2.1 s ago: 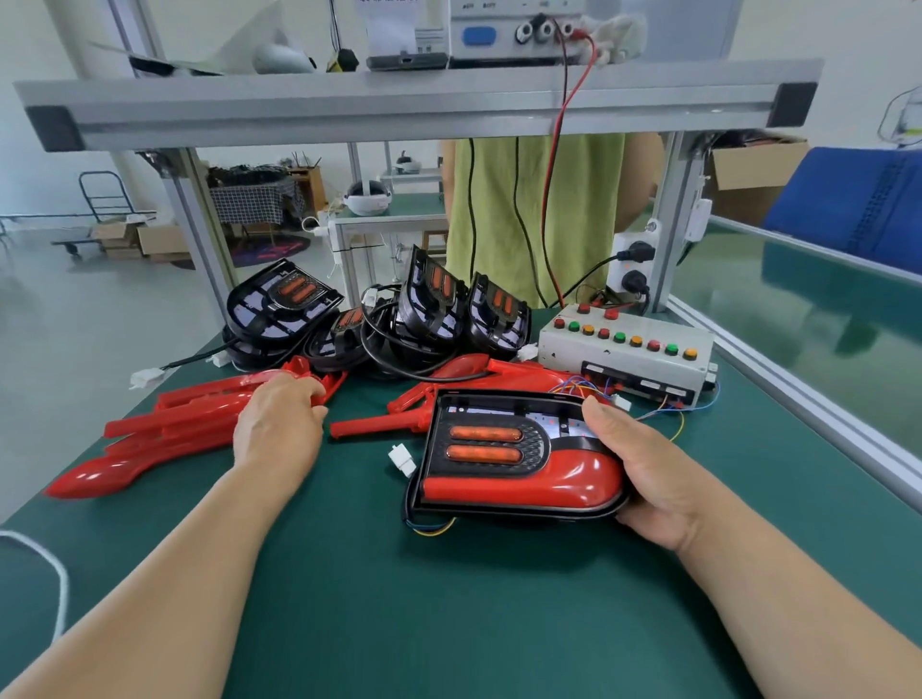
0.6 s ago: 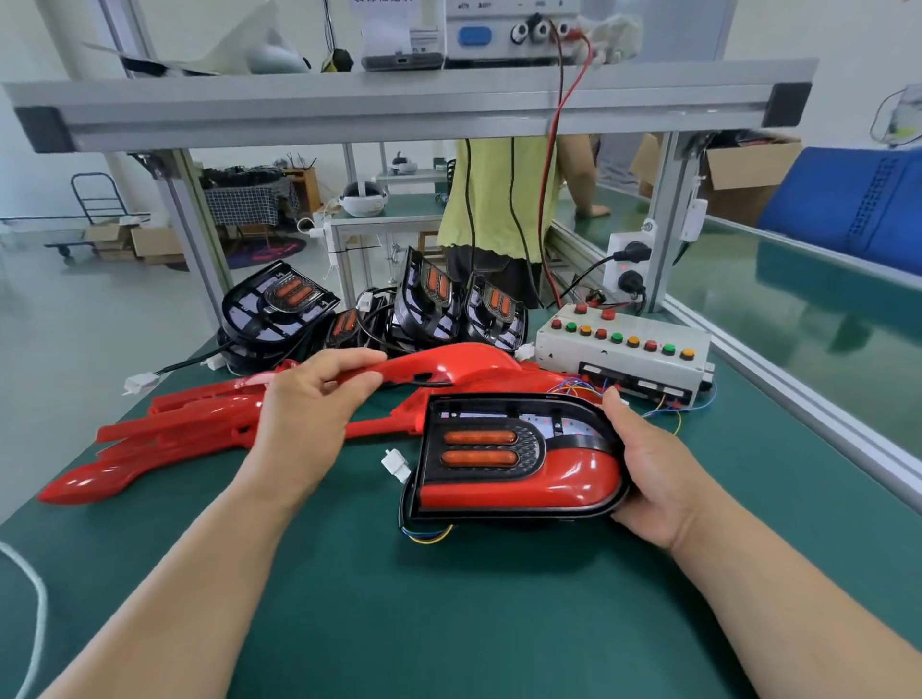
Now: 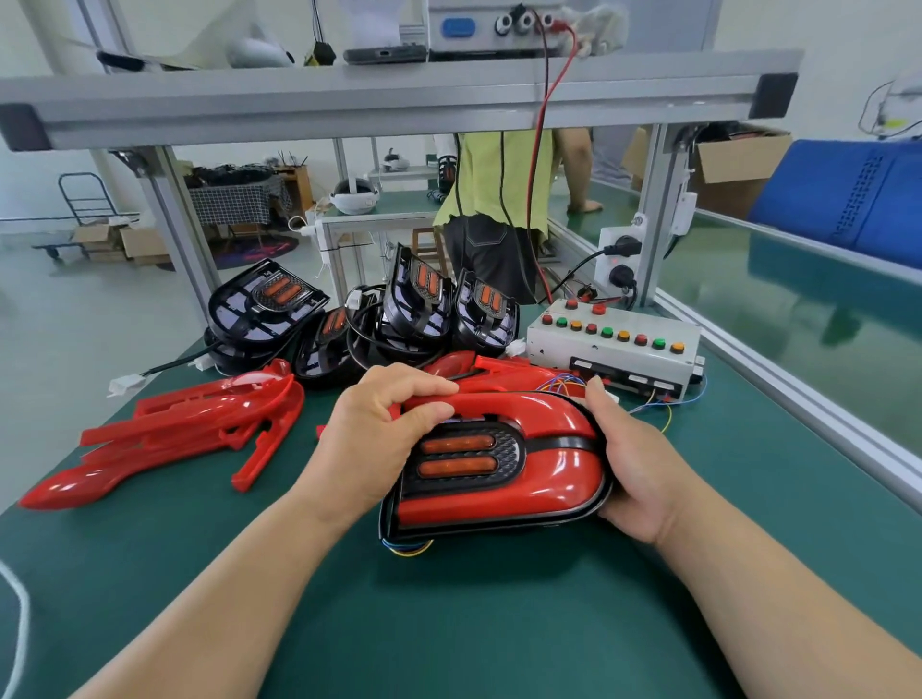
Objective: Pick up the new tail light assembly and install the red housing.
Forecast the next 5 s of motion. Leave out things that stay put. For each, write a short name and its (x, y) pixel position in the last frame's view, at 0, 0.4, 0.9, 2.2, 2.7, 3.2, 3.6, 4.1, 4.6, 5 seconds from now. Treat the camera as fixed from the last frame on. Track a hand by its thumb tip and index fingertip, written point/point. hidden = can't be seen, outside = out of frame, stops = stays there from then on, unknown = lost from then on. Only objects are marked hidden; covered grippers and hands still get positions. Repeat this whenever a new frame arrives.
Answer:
left hand: (450, 408)/(463, 387) (450, 413)/(465, 389) (446, 413)/(465, 391) (450, 416)/(466, 398) (457, 407)/(470, 380) (422, 388)/(441, 412) (428, 395)/(463, 408) (437, 402)/(468, 411) stops
right hand: (585, 375)/(537, 403) (582, 374)/(535, 400) (574, 378)/(529, 405) (547, 404)/(522, 405) (540, 438)/(522, 411) (544, 436)/(530, 398) (538, 434)/(525, 399) (538, 426)/(522, 401) stops

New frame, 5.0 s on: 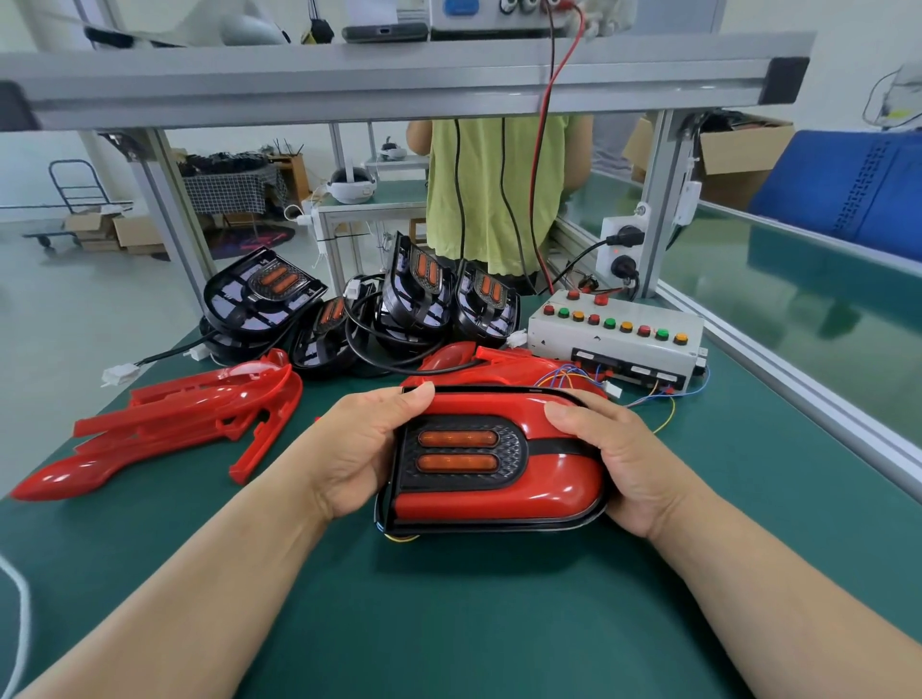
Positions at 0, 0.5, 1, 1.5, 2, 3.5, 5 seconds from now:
black tail light assembly with red cover: (494, 460) (491, 461) (489, 461) (489, 462) (490, 465) (506, 470) (511, 492)
curved red housing piece: (513, 408) (510, 408) (509, 409) (509, 410) (510, 413) (526, 420) (529, 435)
left hand: (435, 392)/(467, 401) (434, 392)/(465, 400) (430, 385)/(464, 402) (432, 386)/(464, 401) (434, 395)/(457, 395) (445, 398)/(460, 398) (406, 466)/(413, 455)
right hand: (542, 415)/(522, 395) (546, 408)/(519, 395) (552, 406)/(518, 405) (543, 408)/(514, 405) (546, 415)/(524, 400) (581, 374)/(540, 382) (588, 389)/(572, 373)

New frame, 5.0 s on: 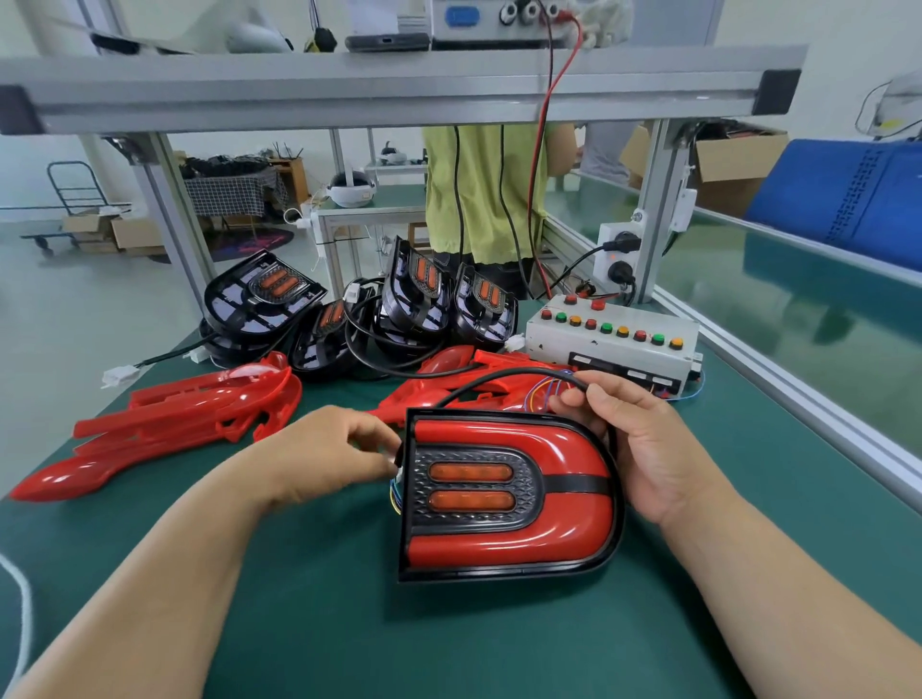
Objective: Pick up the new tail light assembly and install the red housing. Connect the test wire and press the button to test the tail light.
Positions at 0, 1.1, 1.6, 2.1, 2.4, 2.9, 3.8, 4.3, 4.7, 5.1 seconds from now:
black tail light assembly with red cover: (509, 494) (511, 497) (508, 494) (504, 493) (507, 495) (501, 498) (503, 495) (505, 492) (528, 492) (537, 485)
curved red housing piece: (526, 438) (526, 442) (523, 439) (519, 439) (522, 441) (514, 445) (517, 443) (519, 441) (548, 445) (560, 442)
multicolored test wire with white connector: (555, 392) (555, 392) (555, 392) (599, 389) (607, 375) (518, 360) (517, 364) (517, 362) (544, 361) (566, 354)
left hand: (405, 468)/(411, 457) (418, 320)/(412, 302) (437, 351)/(452, 306) (439, 351)/(446, 306) (450, 356)/(462, 311) (472, 360)/(475, 355) (491, 373)/(492, 365) (498, 375)/(499, 365) (534, 375)/(527, 367) (548, 361)/(547, 364)
right hand: (584, 393)/(569, 377) (564, 393)/(558, 395) (635, 395)/(618, 378) (609, 391)/(601, 387) (616, 331)/(607, 343) (512, 373)/(515, 362) (513, 381)/(522, 345) (513, 383)/(525, 346) (540, 381)/(548, 361) (547, 370)/(549, 355)

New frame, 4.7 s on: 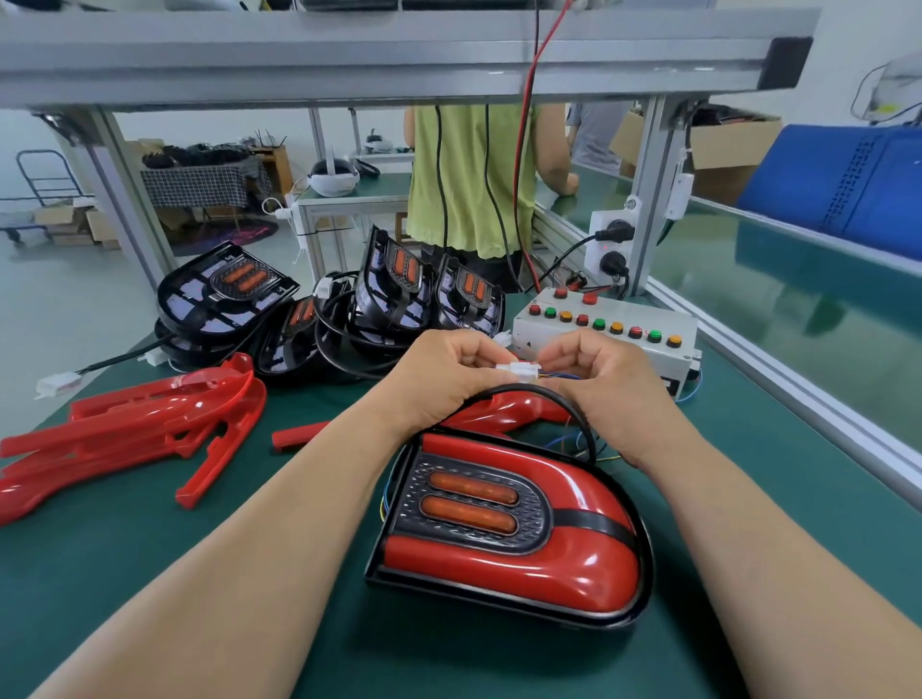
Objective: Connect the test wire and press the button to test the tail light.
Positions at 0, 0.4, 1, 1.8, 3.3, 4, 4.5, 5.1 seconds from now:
black tail light assembly with red cover: (511, 525) (521, 513) (561, 506) stops
curved red housing piece: (534, 468) (547, 462) (586, 464) stops
multicolored test wire with white connector: (529, 370) (554, 361) (605, 352) (602, 352) (615, 366) (611, 377) stops
left hand: (521, 379)/(513, 370) (536, 362)/(535, 365) (513, 342)/(537, 302) (519, 345)/(537, 304) (636, 346)/(649, 311) (638, 373)/(653, 329) (636, 373)/(649, 327) (630, 376)/(649, 327)
right hand: (527, 385)/(535, 363) (535, 373)/(537, 356) (582, 366)/(587, 350) (586, 373)/(583, 350) (595, 394)/(583, 368) (595, 401)/(592, 383) stops

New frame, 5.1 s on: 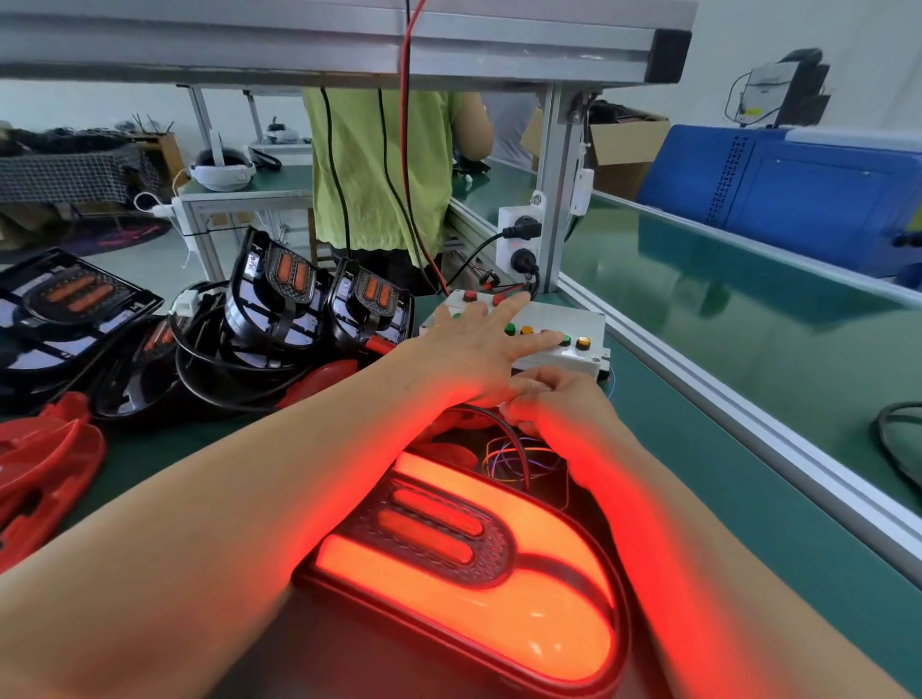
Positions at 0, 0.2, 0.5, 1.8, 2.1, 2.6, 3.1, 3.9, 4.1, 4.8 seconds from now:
black tail light assembly with red cover: (471, 556) (471, 556) (471, 556) (471, 556) (471, 556) (471, 556) (471, 556) (470, 569) (469, 565) (441, 378)
curved red housing piece: (496, 500) (496, 500) (496, 500) (496, 500) (496, 500) (496, 500) (496, 500) (500, 500) (501, 497) (427, 318)
multicolored test wire with white connector: (510, 401) (510, 400) (510, 400) (467, 383) (456, 396) (457, 400) (483, 397) (526, 410) (523, 429) (523, 429)
left hand: (542, 383)/(559, 329) (542, 382)/(560, 329) (537, 382)/(560, 328) (456, 390)/(466, 380) (443, 404)/(446, 389) (444, 412)/(446, 398) (405, 395)/(412, 384) (383, 487)/(368, 568) (383, 495)/(369, 535) (323, 406)/(364, 444)
right hand: (505, 417)/(500, 395) (508, 420)/(499, 396) (508, 417)/(498, 397) (455, 393)/(454, 374) (448, 405)/(453, 391) (444, 411)/(457, 399) (476, 406)/(484, 393) (523, 402)/(512, 395) (559, 400)/(539, 401) (482, 345)/(426, 355)

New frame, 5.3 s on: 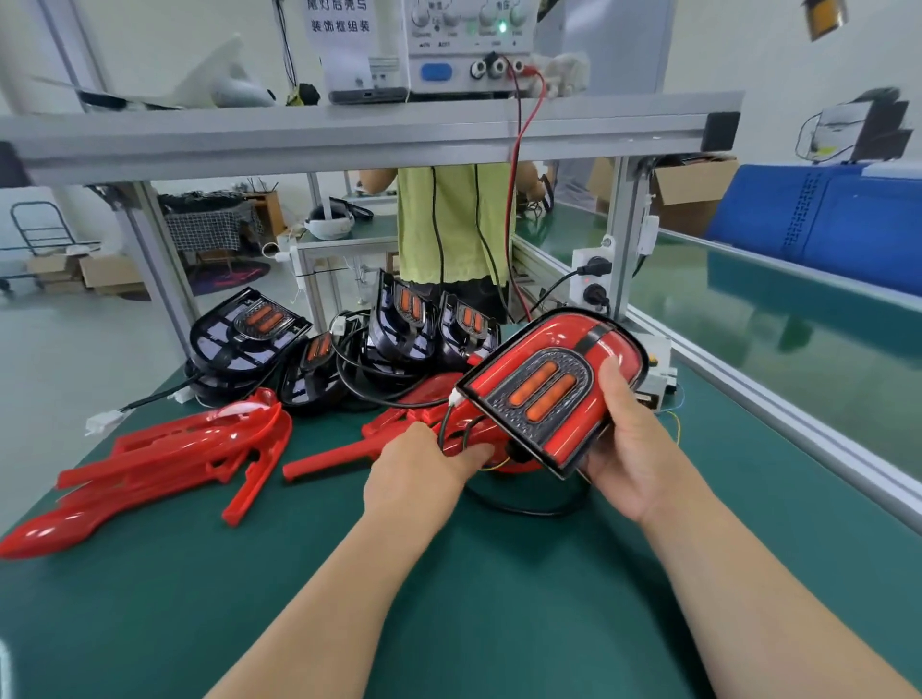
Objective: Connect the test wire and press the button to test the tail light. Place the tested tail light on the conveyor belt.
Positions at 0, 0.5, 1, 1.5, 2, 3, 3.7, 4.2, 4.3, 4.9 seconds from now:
black tail light assembly with red cover: (552, 388) (518, 411) (523, 394) (543, 343) (582, 299) outside outside outside outside outside
curved red housing piece: (530, 344) (486, 363) (498, 348) (518, 287) (547, 242) outside outside outside outside outside
left hand: (491, 439)/(443, 458) (451, 458)/(452, 427) (427, 372)/(439, 348) (434, 327)/(447, 294) (488, 273)/(507, 251) outside outside outside outside (744, 340)/(791, 341)
right hand: (599, 359)/(546, 371) (554, 386)/(511, 392) (560, 370)/(515, 367) (592, 310)/(543, 312) (643, 267)/(592, 293) outside outside outside outside outside

